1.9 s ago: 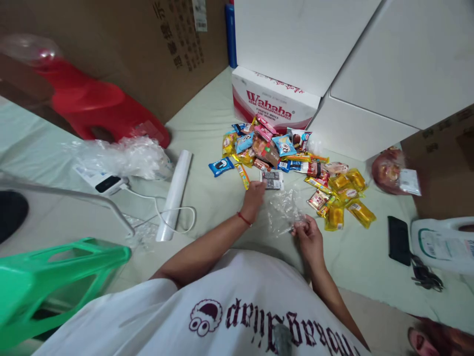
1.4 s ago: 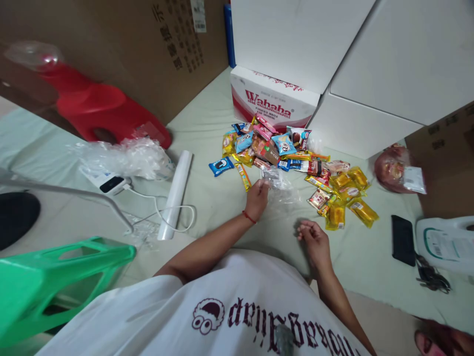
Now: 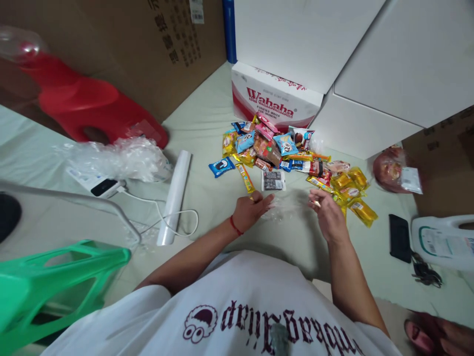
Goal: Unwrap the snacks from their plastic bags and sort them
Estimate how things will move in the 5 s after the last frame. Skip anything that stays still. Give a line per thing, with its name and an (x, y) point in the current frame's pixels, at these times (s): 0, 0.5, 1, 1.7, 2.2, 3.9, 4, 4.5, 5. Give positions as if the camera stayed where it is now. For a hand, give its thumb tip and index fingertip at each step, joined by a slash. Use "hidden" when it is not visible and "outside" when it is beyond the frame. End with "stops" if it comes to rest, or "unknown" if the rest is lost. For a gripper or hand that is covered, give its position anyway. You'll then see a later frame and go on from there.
clear plastic wrap: (289, 205) (302, 210) (294, 219) (295, 230) (299, 230) (314, 234) (317, 242) (306, 246) (301, 239)
left hand: (270, 206)/(272, 197) (265, 199)/(262, 206) (255, 182)/(262, 189) (255, 180)/(259, 189) (259, 177)/(264, 187) (281, 186)/(273, 179) (280, 186)/(272, 179) (276, 186)/(268, 180) (262, 183)/(259, 174)
right hand: (316, 200)/(310, 196) (328, 196)/(326, 201) (320, 219)/(323, 213) (317, 189)/(319, 194) (283, 235)/(276, 229) (295, 237)/(292, 239) (291, 239)/(287, 243) (298, 237)/(293, 238) (262, 235)/(261, 235)

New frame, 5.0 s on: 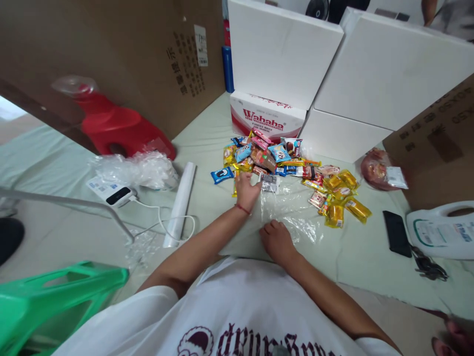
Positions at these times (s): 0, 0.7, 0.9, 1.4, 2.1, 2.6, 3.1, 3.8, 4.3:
clear plastic wrap: (292, 216) (285, 205) (283, 188) (283, 188) (283, 188) (283, 188) (283, 188) (283, 188) (282, 204)
white and purple snack packet: (291, 146) (291, 146) (291, 146) (302, 151) (276, 208) stops
long yellow snack stick: (236, 181) (236, 181) (236, 181) (236, 181) (236, 181) (236, 181) (235, 181) (273, 209) (279, 199)
left hand: (260, 185)/(256, 178) (266, 210)/(269, 197) (265, 209)/(268, 194) (263, 208)/(266, 194) (258, 206)/(265, 195) (260, 209)/(264, 199) (262, 219)/(266, 210) (254, 203)/(260, 192) (243, 246)/(251, 233)
right hand: (263, 235)/(262, 236) (297, 218)/(292, 210) (307, 177)/(304, 176) (304, 163)/(304, 158) (280, 177)/(281, 183) (313, 219)/(310, 224) (227, 180)/(238, 183) (279, 213)/(272, 205) (300, 253)/(295, 243)

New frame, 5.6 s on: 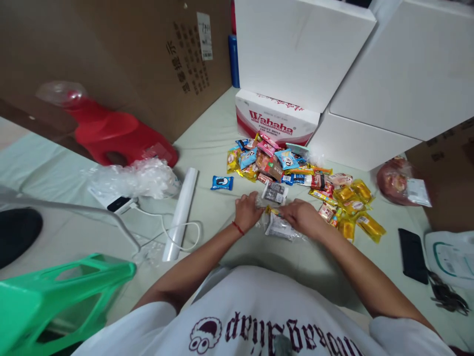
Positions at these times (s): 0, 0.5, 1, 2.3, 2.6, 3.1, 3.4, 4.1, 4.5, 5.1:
clear plastic wrap: (283, 226) (291, 225) (300, 230) (296, 224) (384, 207) (412, 178) (403, 174) (406, 179) stops
white and purple snack packet: (281, 227) (275, 223) (293, 227) (289, 224) (374, 208) (405, 179) (401, 174) (403, 179) stops
long yellow snack stick: (273, 211) (283, 214) (288, 213) (305, 224) (397, 206) (422, 178) (416, 174) (419, 179) stops
clear plastic wrap: (318, 158) (318, 158) (318, 158) (318, 158) (318, 158) (318, 158) (318, 158) (322, 154) (317, 195) (293, 220)
left hand: (262, 208)/(259, 197) (259, 209)/(260, 212) (287, 231)/(286, 217) (295, 264)/(308, 266) (265, 235)/(273, 236) (243, 241)/(248, 242) (241, 243)/(247, 245) (235, 243)/(241, 247) (274, 204)/(278, 215) (289, 214)/(281, 221)
right hand: (283, 215)/(280, 217) (277, 238)/(266, 229) (306, 223)/(308, 216) (304, 236)/(289, 230) (385, 214)/(386, 209) (414, 182)/(425, 182) (406, 181)/(406, 177) (335, 148)/(341, 155) (323, 200)/(323, 203) (296, 217)/(296, 220)

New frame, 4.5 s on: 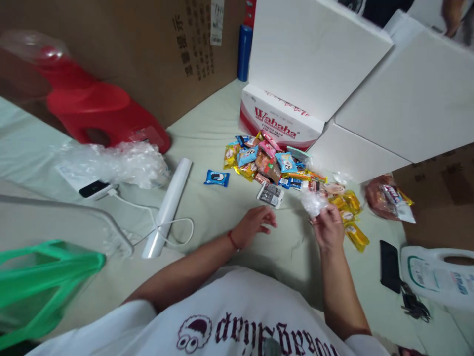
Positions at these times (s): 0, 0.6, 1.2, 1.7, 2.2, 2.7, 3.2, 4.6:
clear plastic wrap: (314, 203) (287, 225) (276, 211) (274, 219) (281, 215) (281, 220) (286, 216) (275, 222)
left hand: (272, 208)/(273, 219) (286, 219)/(275, 225) (267, 205)/(263, 213) (268, 206)/(269, 210) (273, 214)/(267, 216) (265, 208)/(259, 209) (253, 195)/(250, 204) (265, 204)/(259, 213)
right hand: (321, 209)/(319, 211) (292, 223)/(291, 225) (287, 220)/(287, 221) (278, 231)/(280, 227) (303, 221)/(303, 223) (302, 228)/(300, 229) (317, 228)/(316, 229) (286, 241)/(286, 246)

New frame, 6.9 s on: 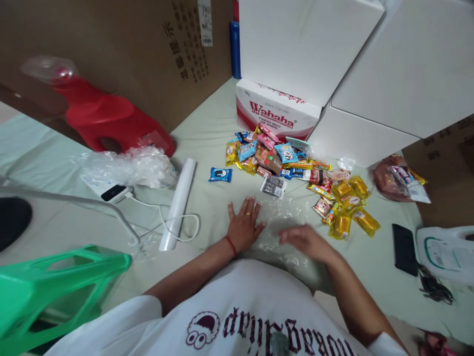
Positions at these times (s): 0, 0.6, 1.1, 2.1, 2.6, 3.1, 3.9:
clear plastic wrap: (285, 225) (285, 225) (285, 225) (285, 225) (272, 213) (276, 211) (266, 216)
black and white snack packet: (273, 186) (301, 182) (270, 217) (271, 225) (271, 225) (271, 225) hidden
brown and red snack packet: (269, 160) (269, 160) (269, 160) (268, 216) (271, 214) (271, 214) (264, 217)
left hand: (264, 222)/(263, 204) (250, 214)/(251, 205) (249, 202)/(248, 195) (237, 195)/(239, 189) (252, 229)/(253, 227) (249, 201)/(245, 195) (242, 206)/(241, 205)

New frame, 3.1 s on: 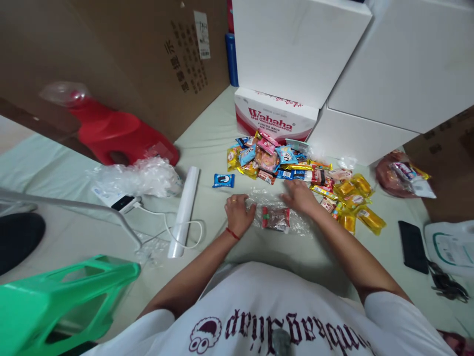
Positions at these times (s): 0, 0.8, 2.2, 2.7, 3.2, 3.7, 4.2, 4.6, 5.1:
clear plastic wrap: (280, 214) (270, 219) (283, 215) (346, 184) (400, 157) (401, 160) hidden hidden hidden
black and white snack packet: (276, 227) hidden hidden hidden (400, 157) (401, 161) hidden hidden hidden
red snack bag with white label: (397, 177) (397, 177) (397, 177) (397, 177) (397, 177) (397, 177) (401, 151) (405, 146) (405, 146)
small crumpled plastic wrap: (347, 162) (347, 162) (347, 162) (347, 162) (347, 162) (347, 162) (347, 162) (347, 162) (349, 150)
left hand: (253, 205)/(249, 199) (246, 210)/(246, 209) (282, 221)/(280, 217) (262, 224)/(266, 223) (240, 234)/(242, 234) (241, 235)/(244, 234) (241, 234)/(243, 234) (241, 236)/(245, 236) (241, 230)/(244, 233)
right hand: (284, 197)/(285, 190) (274, 229)/(266, 228) (288, 217)/(286, 220) unknown

